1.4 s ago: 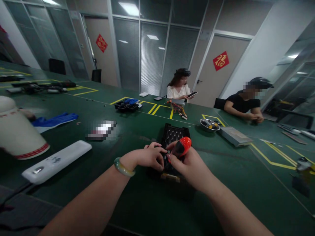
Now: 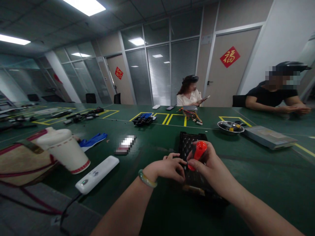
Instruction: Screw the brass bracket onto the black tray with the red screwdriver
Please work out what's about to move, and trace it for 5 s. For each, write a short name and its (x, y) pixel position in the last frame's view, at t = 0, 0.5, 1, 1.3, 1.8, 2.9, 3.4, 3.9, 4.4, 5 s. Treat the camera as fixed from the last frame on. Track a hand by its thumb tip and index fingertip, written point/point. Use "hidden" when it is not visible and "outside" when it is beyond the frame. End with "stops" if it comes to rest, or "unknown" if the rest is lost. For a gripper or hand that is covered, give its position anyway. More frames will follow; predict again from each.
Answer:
red and black screwdriver: (197, 154) (196, 151) (208, 144) (203, 146) (211, 142) (217, 139) (220, 138) (221, 137) (207, 144) (207, 144)
left hand: (184, 184)/(183, 180) (184, 183)/(183, 180) (188, 180)/(186, 179) (189, 171)/(188, 170) (194, 178)/(196, 171) (195, 176)/(195, 169) (199, 176)/(197, 172) (199, 170)/(197, 168) (206, 183)/(207, 186) (207, 187)/(203, 186)
right hand: (190, 157)/(193, 145) (190, 156)/(189, 141) (203, 149)/(201, 136) (199, 152)/(196, 140) (205, 145)/(204, 135) (209, 142)/(209, 132) (211, 141)/(212, 131) (214, 142)/(214, 135) (206, 153)/(207, 148) (206, 153)/(207, 148)

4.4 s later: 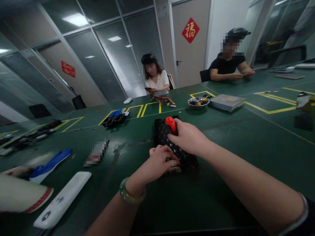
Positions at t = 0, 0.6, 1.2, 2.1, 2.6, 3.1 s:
red and black screwdriver: (171, 125) (170, 125) (171, 125) (192, 136) (188, 136) (187, 136)
right hand: (171, 134)/(172, 130) (171, 134)/(172, 129) (171, 134)/(171, 129) (184, 141)/(187, 131) (180, 143)/(183, 131) (181, 141)/(181, 136)

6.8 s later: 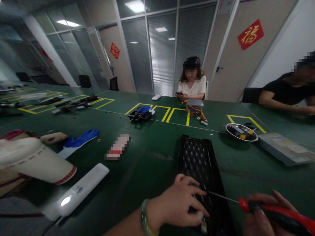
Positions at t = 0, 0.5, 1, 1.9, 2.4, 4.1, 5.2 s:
red and black screwdriver: (263, 211) (272, 212) (267, 217) (276, 210) (287, 226) (266, 231) hidden
left hand: (204, 217)/(210, 218) (182, 177)/(184, 176) (188, 191)/(188, 190) (210, 225)/(212, 220) (214, 233)/(224, 218) outside outside
right hand: (256, 207)/(274, 192) (260, 207)/(276, 192) (252, 211)/(267, 195) (270, 205)/(274, 191) (274, 220)/(281, 203) outside/(273, 201) unknown

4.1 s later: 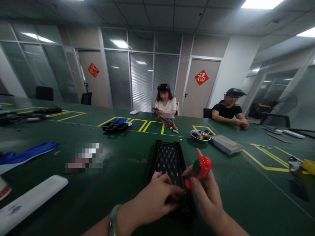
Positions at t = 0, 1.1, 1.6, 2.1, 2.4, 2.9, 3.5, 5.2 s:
red and black screwdriver: (198, 171) hidden (197, 169) (196, 170) (196, 171) (208, 173) (178, 167) (179, 175)
left hand: (176, 207)/(184, 200) (175, 205)/(185, 202) (177, 207)/(185, 199) (177, 206)/(184, 199) (178, 208)/(186, 195) (177, 206)/(186, 192) (168, 178)/(174, 167) (158, 166)/(160, 159)

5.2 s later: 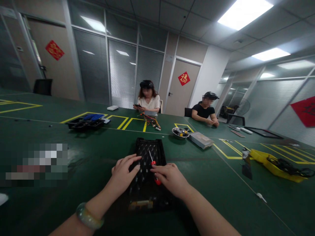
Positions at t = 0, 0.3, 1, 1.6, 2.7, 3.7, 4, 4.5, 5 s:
red and black screwdriver: (155, 170) (233, 184) stops
black perforated tray: (149, 172) (148, 172) (149, 173) (215, 178) (228, 183) (227, 182) (228, 181) (225, 178) (227, 180)
left hand: (137, 164)/(140, 157) (134, 165)/(132, 154) (133, 159)/(132, 153) (131, 157)/(131, 155) (132, 158)/(132, 156) (132, 159)/(132, 156) (133, 160)/(133, 156) (134, 161)/(133, 156) (134, 161)/(134, 156)
right hand: (156, 174)/(150, 171) (164, 167)/(165, 155) (167, 168)/(163, 172) (232, 177)/(226, 175) (251, 201)/(247, 200) (258, 199)/(246, 194) (263, 217)/(252, 210) (262, 215)/(249, 206) (253, 211)/(250, 209)

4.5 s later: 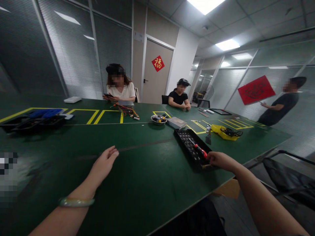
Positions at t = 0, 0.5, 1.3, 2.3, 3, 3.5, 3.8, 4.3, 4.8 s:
black perforated tray: (193, 147) (195, 148) (195, 148) (193, 147) (196, 150) (182, 152) (172, 153) (149, 156) (133, 158)
right hand: (213, 163)/(207, 161) (209, 162)/(207, 162) (205, 155)/(204, 155) (202, 163)/(198, 162) (206, 147)/(209, 147) unknown

